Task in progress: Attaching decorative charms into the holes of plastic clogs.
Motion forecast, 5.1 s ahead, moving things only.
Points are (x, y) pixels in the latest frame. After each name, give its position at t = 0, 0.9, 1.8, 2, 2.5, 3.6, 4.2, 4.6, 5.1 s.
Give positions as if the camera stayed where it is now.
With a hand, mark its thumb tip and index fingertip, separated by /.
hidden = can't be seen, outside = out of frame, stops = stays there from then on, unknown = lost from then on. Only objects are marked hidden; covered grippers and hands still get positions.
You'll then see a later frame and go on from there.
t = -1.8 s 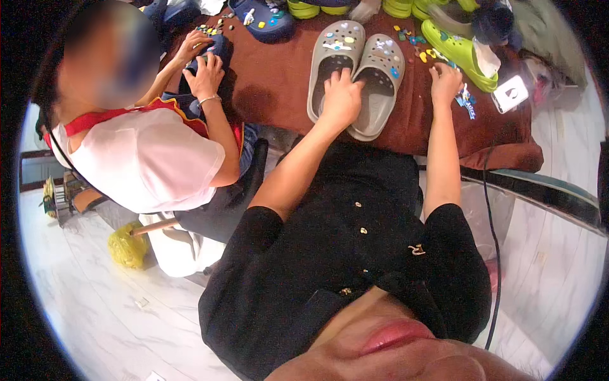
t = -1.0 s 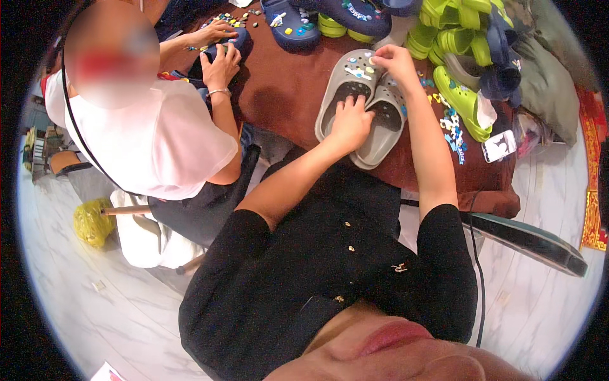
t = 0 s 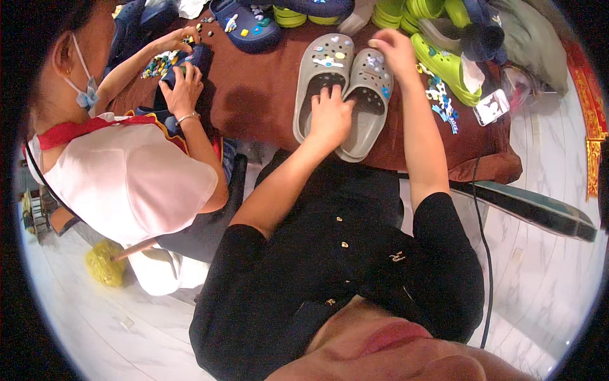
pale yellow oval charm: hidden hidden hidden hidden hidden hidden (397, 64) (393, 68) (386, 74)
left hand: (347, 111)/(352, 103) (351, 107)/(353, 101) (355, 108)/(354, 106) (362, 111)/(359, 110) (359, 107)/(357, 106) (348, 109)/(354, 100) (344, 107)/(352, 97) (346, 107)/(352, 98) (342, 111)/(351, 99)
right hand: (373, 42)/(375, 40) (397, 73)/(400, 66) (339, 51)/(344, 43) (343, 54)/(343, 32) (346, 58)/(340, 34) (403, 94)/(404, 91) (428, 97)/(429, 94) (396, 63)/(397, 57) (387, 74)/(387, 71)

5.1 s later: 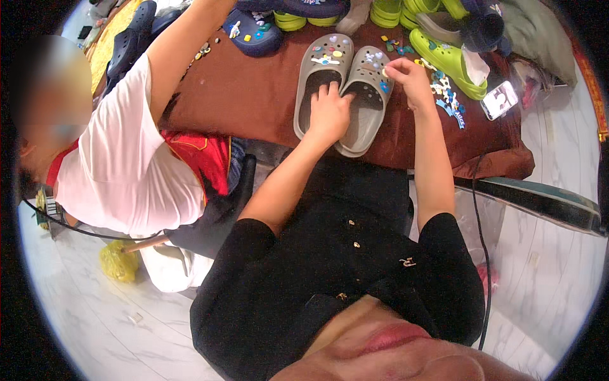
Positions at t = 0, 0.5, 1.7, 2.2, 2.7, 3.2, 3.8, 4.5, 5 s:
pale yellow oval charm: (385, 70) (365, 74) hidden hidden (365, 75) stops
right hand: (386, 70)/(386, 68) (365, 73)/(367, 70) (371, 84)/(370, 81) (370, 90)/(370, 83) (435, 115)/(436, 111) (420, 74)/(421, 70) (417, 56)/(418, 53) (412, 108)/(416, 101) (414, 69)/(415, 61)

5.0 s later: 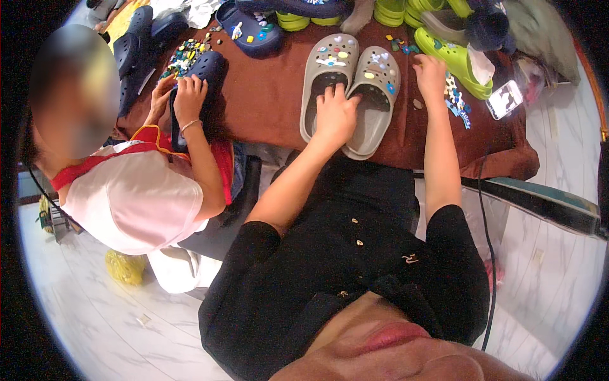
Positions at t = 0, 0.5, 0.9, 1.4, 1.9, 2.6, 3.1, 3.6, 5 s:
pair of grey clogs: (349, 93) (349, 93) (349, 93) (349, 93) (349, 93) (349, 93) (349, 93) (350, 93) outside
left hand: (352, 107)/(356, 98) (350, 112)/(357, 98) (353, 108)/(357, 99) (355, 106)/(358, 98) (351, 112)/(356, 99) (361, 85)/(367, 77) (360, 84)/(366, 75) (349, 117)/(347, 97) unknown
right hand: (418, 67)/(418, 59) (404, 70)/(406, 64) (385, 81)/(386, 77) (386, 84)/(385, 78) (379, 95)/(381, 82) (384, 89)/(382, 85) (381, 95)/(381, 83) (423, 112)/(424, 107) (406, 119)/(407, 115)

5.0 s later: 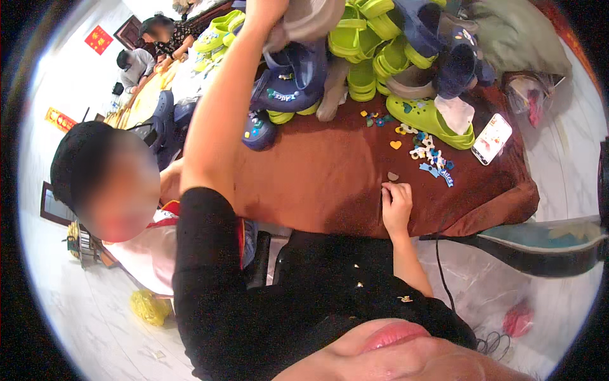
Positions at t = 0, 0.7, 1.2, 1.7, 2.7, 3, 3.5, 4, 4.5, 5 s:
navy clog with strap swung back: hidden hidden hidden hidden hidden hidden hidden hidden (242, 21) (251, 96)
navy clog with strap forward: (308, 63) (308, 63) (308, 63) (308, 63) (308, 63) (308, 63) (308, 63) (308, 63) (302, 41) (327, 105)
left hand: outside outside outside outside (309, 154)/(311, 149) (313, 158)/(316, 152) (298, 148)/(299, 139) (250, 32)/(229, 17) (254, 36)/(236, 33) (272, 144)/(255, 144)
right hand: (384, 191)/(384, 187) (380, 197)/(382, 193) (373, 196)/(374, 193) (388, 187)/(388, 183) (392, 186)/(392, 182) (391, 186)/(391, 182) (389, 187)/(390, 183) (358, 151)/(361, 135) (313, 62)/(330, 38) (350, 135)/(360, 112)

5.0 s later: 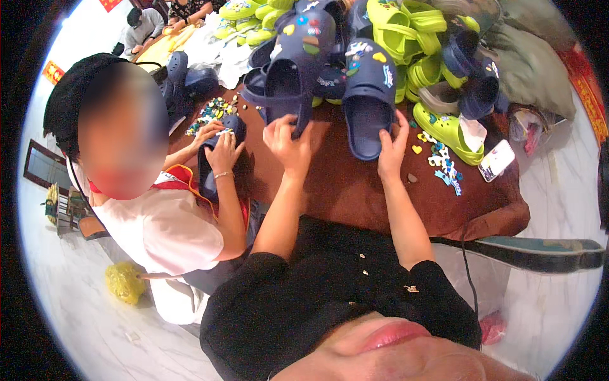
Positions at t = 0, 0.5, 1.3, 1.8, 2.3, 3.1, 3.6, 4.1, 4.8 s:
navy clog with strap swung back: (295, 71) (316, 157) stops
navy clog with strap forward: (368, 99) (364, 168) stops
left hand: (309, 124)/(292, 120) (326, 216)/(318, 211) (343, 192)/(333, 170) (332, 175)/(329, 160) (366, 154)/(360, 136) (378, 153)/(366, 136) (374, 151)/(365, 133) (373, 154)/(363, 135) (369, 155)/(361, 136)
right hand: (383, 132)/(397, 113) (372, 201)/(386, 181) (377, 193)/(390, 165) (386, 142)/(392, 147) (390, 147)/(389, 139) (400, 150)/(402, 147) (380, 124)/(388, 130) (379, 128)/(385, 124) (398, 123)/(391, 122)

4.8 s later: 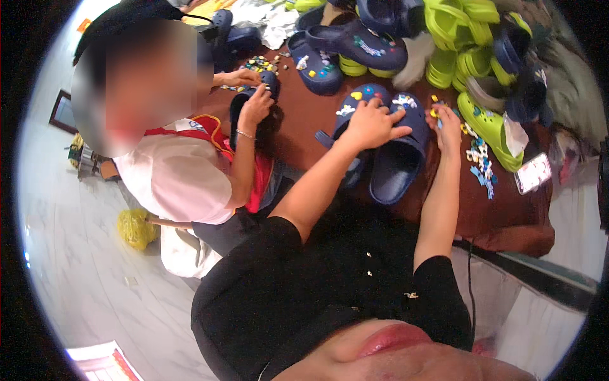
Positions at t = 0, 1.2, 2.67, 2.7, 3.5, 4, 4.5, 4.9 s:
white and blue lettering charm: (405, 101) hidden (431, 104) (433, 102) (445, 111) hidden hidden hidden
left hand: (406, 133)/(401, 113) (408, 132)/(393, 117) (406, 132)/(394, 115) (406, 132)/(394, 115) (401, 144)/(397, 116) (385, 144)/(383, 130) stops
right hand: (440, 108)/(433, 106) (396, 101)/(409, 95) (423, 103)/(425, 100) (425, 104)/(426, 100) (432, 107)/(441, 105) (396, 104)/(409, 99) (405, 104)/(410, 100) (399, 105)/(405, 105)

